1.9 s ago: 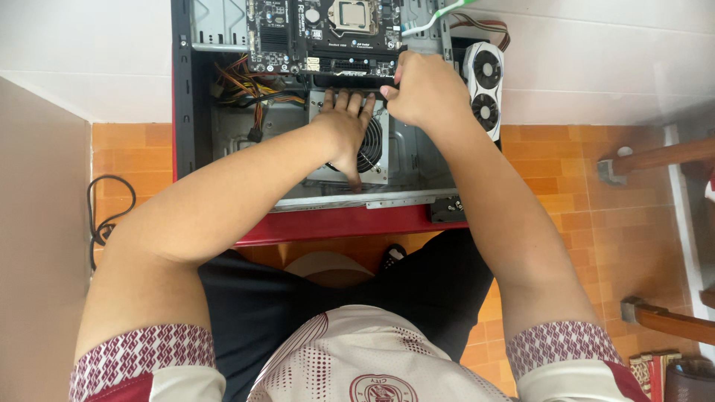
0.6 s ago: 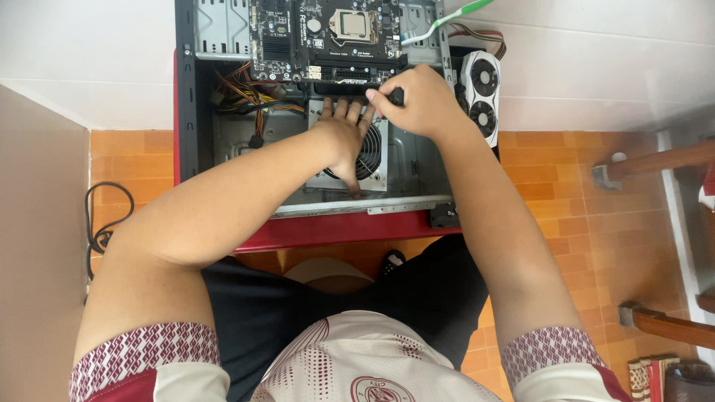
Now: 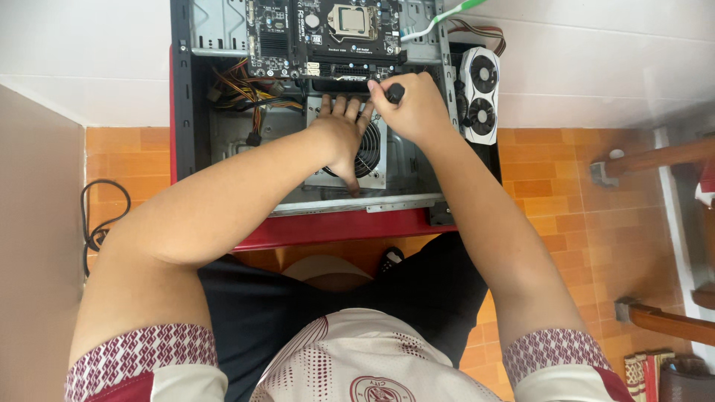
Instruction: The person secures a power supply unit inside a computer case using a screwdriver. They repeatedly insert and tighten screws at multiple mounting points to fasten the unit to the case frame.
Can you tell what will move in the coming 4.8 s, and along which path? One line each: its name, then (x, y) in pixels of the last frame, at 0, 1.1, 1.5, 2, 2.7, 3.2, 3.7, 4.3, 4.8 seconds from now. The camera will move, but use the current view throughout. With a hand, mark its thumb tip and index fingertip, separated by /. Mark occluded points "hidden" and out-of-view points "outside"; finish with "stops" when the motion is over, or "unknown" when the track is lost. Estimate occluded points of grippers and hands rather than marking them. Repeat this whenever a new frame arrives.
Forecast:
black-handled screwdriver: (393, 94) (405, 94) (425, 94) (436, 94) (535, 170) (478, 200) (469, 206) (464, 206) (474, 197)
grey power supply unit with fan grille: (346, 142) (347, 144) (346, 140) (347, 124) stops
left hand: (357, 199)/(374, 103) (357, 200)/(375, 105) (355, 193)/(379, 101) (361, 174)/(374, 84) (358, 177)/(375, 86) (382, 152)/(373, 83) (384, 136)/(371, 81) stops
right hand: (372, 84)/(400, 111) (381, 78)/(380, 112) (412, 69)/(397, 103) (430, 66)/(408, 98) (524, 152)/(517, 148) (469, 202)/(468, 200) (460, 212)/(459, 209) (458, 206)/(460, 205) (459, 203)/(466, 195)

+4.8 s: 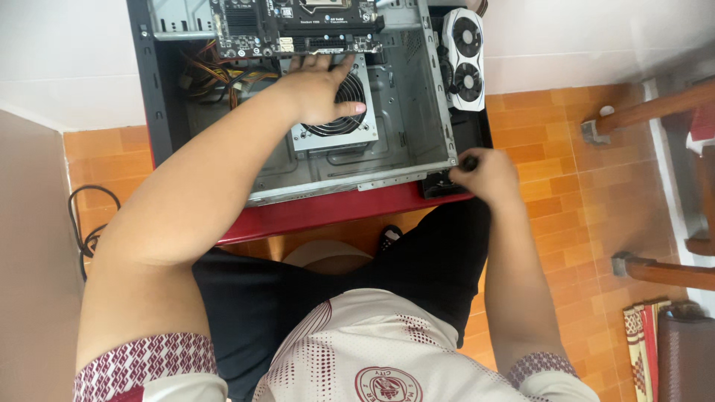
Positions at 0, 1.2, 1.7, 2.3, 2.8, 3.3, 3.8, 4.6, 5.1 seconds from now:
black-handled screwdriver: (467, 165) (408, 63) (406, 71) (427, 41) (426, 40) (427, 45) (400, 75) (374, 89) (370, 95)
left hand: (366, 107)/(353, 53) (379, 53)/(389, 39) (381, 46)/(380, 40) (370, 32)/(367, 29) (374, 37)/(369, 32) (378, 50)/(374, 41) (377, 116)/(374, 106) (359, 124)/(354, 122) (360, 135)/(343, 116)
right hand: (452, 173)/(459, 164) (382, 50)/(381, 56) (399, 29)/(375, 44) (472, 12)/(429, 36) (469, 12)/(428, 36) (470, 14)/(429, 43) (403, 62)/(385, 84) (356, 85)/(373, 108) (355, 97)/(378, 111)

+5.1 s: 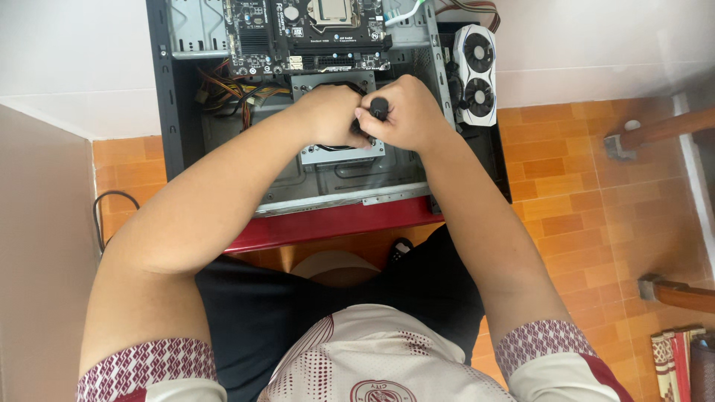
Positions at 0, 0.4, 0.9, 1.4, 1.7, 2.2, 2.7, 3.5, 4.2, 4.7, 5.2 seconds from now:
black-handled screwdriver: (377, 111) (379, 111) (379, 120) (381, 124) (379, 121) (383, 118) (383, 120) (384, 129) (385, 119) (385, 120) (385, 128)
left hand: (368, 149)/(351, 131) (378, 149)/(356, 134) (377, 153)/(363, 129) (377, 146)/(365, 137) (384, 154)/(369, 138) (383, 153)/(380, 126) (382, 157)/(369, 133) (382, 147)/(373, 131) (386, 151)/(388, 129) (384, 149)/(381, 137) (385, 146)/(371, 139)
right hand: (362, 112)/(384, 126) (353, 115)/(375, 133) (362, 104)/(376, 122) (364, 105)/(370, 129) (364, 102)/(371, 134) (362, 104)/(377, 130) (361, 104)/(377, 128) (372, 96)/(372, 126) (363, 104)/(395, 123) (367, 102)/(401, 118) (371, 97)/(382, 126)

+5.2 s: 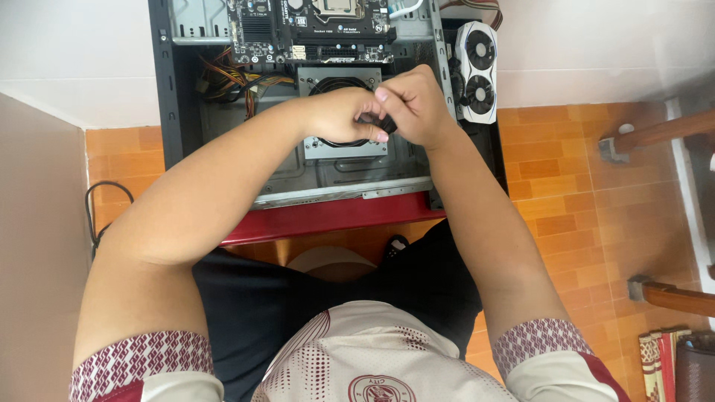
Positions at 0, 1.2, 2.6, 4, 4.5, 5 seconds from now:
left hand: (387, 141)/(373, 133) (389, 140)/(373, 129) (350, 169)/(373, 77) (390, 144)/(383, 131) (366, 168)/(396, 101) (356, 173)/(379, 79)
right hand: (376, 90)/(385, 120) (395, 83)/(380, 121) (385, 118)/(374, 118) (375, 123)/(387, 117) (380, 134)/(394, 126) (381, 131)/(391, 124)

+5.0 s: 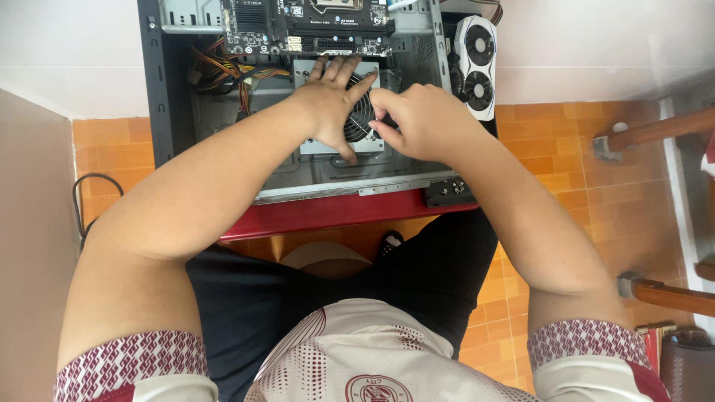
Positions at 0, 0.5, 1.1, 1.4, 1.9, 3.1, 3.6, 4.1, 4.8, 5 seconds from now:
right hand: (377, 125)/(387, 119) (378, 117)/(390, 113) (370, 136)/(383, 117) (382, 142)/(388, 126) (379, 137)/(400, 124) (371, 129)/(395, 112) (389, 133)/(391, 121) (391, 138)/(397, 117) (378, 133)/(399, 128) (375, 132)/(391, 123)

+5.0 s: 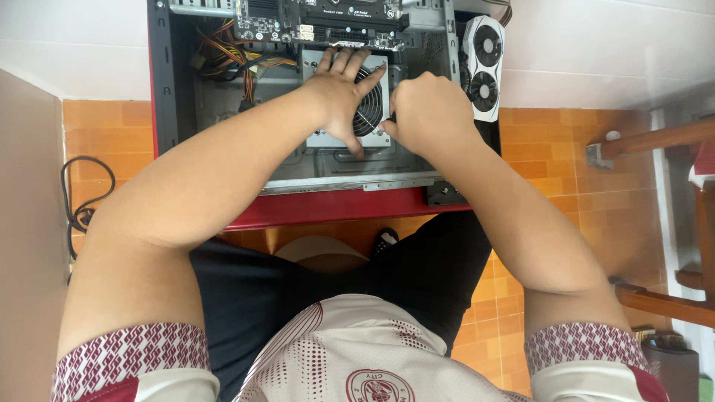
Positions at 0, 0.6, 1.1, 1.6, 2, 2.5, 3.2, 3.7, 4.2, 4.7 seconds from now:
black-handled screwdriver: (392, 118) (400, 114) (408, 109) (490, 108) (503, 153) (470, 187) (466, 188) (473, 182) (526, 143) (456, 123)
left hand: (359, 162)/(385, 67) (360, 162)/(385, 66) (360, 162)/(386, 65) (360, 161)/(385, 66) (361, 160)/(384, 66) (359, 160)/(384, 65) (360, 160)/(383, 66) (359, 162)/(384, 66) (374, 138)/(401, 78) (420, 117)/(420, 81)
right hand: (384, 127)/(400, 119) (382, 126)/(407, 114) (384, 123)/(391, 117) (472, 102)/(471, 106) (489, 137)/(490, 135) (462, 190)/(464, 190) (457, 190)/(467, 200) (456, 186)/(462, 187) (498, 125)/(504, 123) (423, 108)/(425, 105)

